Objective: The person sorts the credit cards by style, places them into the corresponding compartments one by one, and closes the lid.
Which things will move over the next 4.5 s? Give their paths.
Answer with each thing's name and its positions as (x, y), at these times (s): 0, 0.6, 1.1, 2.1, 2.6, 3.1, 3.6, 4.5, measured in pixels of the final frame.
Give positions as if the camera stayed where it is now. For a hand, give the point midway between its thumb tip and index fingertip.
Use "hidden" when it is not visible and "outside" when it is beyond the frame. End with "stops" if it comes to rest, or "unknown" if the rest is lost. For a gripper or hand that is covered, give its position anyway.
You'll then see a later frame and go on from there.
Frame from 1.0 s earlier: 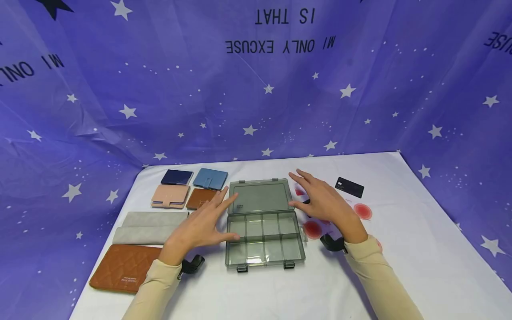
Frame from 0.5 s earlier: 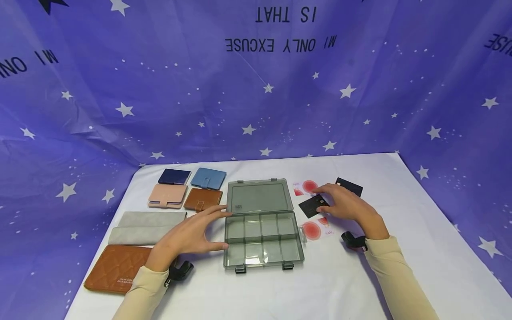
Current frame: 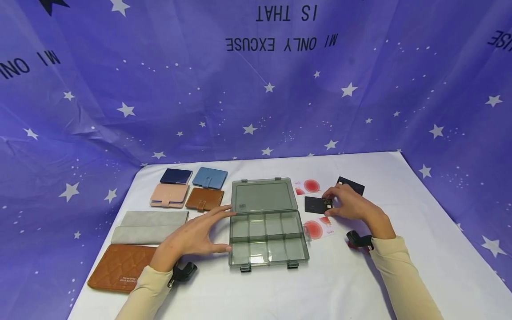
black credit card: (318, 205) (317, 194) (280, 200) (252, 228) stops
right hand: (324, 208) (324, 189) (287, 196) (259, 224) (280, 203) (340, 183) (357, 193) (359, 186)

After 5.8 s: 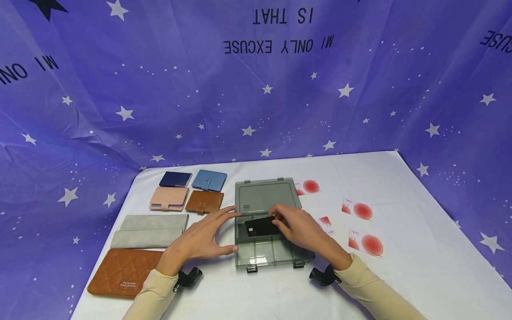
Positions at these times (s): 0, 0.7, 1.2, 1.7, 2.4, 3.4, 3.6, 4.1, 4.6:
red and white card: (307, 187) (307, 187) (307, 187) (307, 187) (313, 188) (290, 198) (264, 230) (257, 252) (257, 253)
right hand: (269, 221) (265, 226) (303, 187) (309, 186) (319, 187) (299, 195) (272, 224) (263, 248) (266, 249)

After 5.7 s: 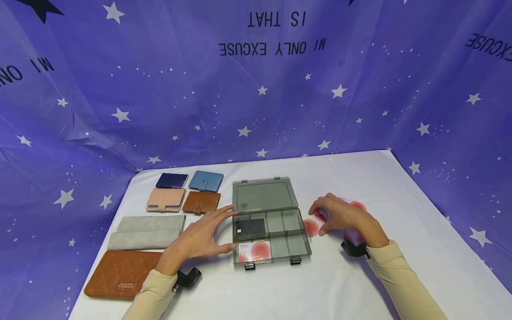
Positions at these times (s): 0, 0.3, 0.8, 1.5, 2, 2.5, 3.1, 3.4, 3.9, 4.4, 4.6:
red and white card: (316, 226) (317, 225) (321, 224) (280, 224) (255, 250) stops
red and white card: (355, 205) (355, 205) (355, 205) (355, 205) (355, 205) (355, 205) (355, 205) (355, 205) (351, 205) (351, 200) (340, 194)
right hand: (315, 226) (318, 226) (324, 218) (283, 219) (261, 248) (263, 248) (319, 195) (337, 203) (351, 208) (352, 197) (341, 191)

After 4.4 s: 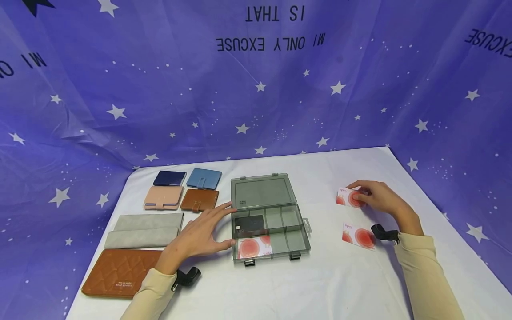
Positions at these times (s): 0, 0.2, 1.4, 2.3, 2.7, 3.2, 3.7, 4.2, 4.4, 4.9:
red and white card: (350, 197) (339, 192) (261, 247) (254, 247) (254, 247) (254, 247) (254, 247) (254, 247) (254, 247) hidden
red and white card: (359, 236) (359, 236) (359, 236) (359, 236) (359, 236) (360, 237) (354, 231) (294, 225) (271, 233) (253, 247)
right hand: (350, 194) (340, 188) (259, 246) (290, 229) (343, 224) (366, 240) (361, 232) (300, 222) (276, 230) (260, 243)

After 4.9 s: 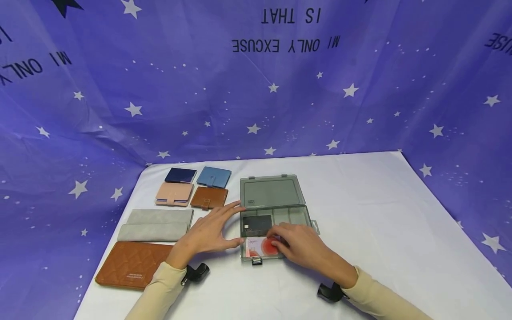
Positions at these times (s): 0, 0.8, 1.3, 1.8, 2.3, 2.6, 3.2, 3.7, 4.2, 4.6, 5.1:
translucent gray compartment box: (275, 219) (275, 219) (275, 219) (275, 215) (278, 217) (279, 228) stops
left hand: (243, 225) (244, 225) (240, 198) (240, 189) (240, 181) (251, 212) (258, 259) (257, 251) stops
right hand: (268, 243) (266, 245) (289, 198) (304, 186) (314, 177) (309, 210) (305, 255) stops

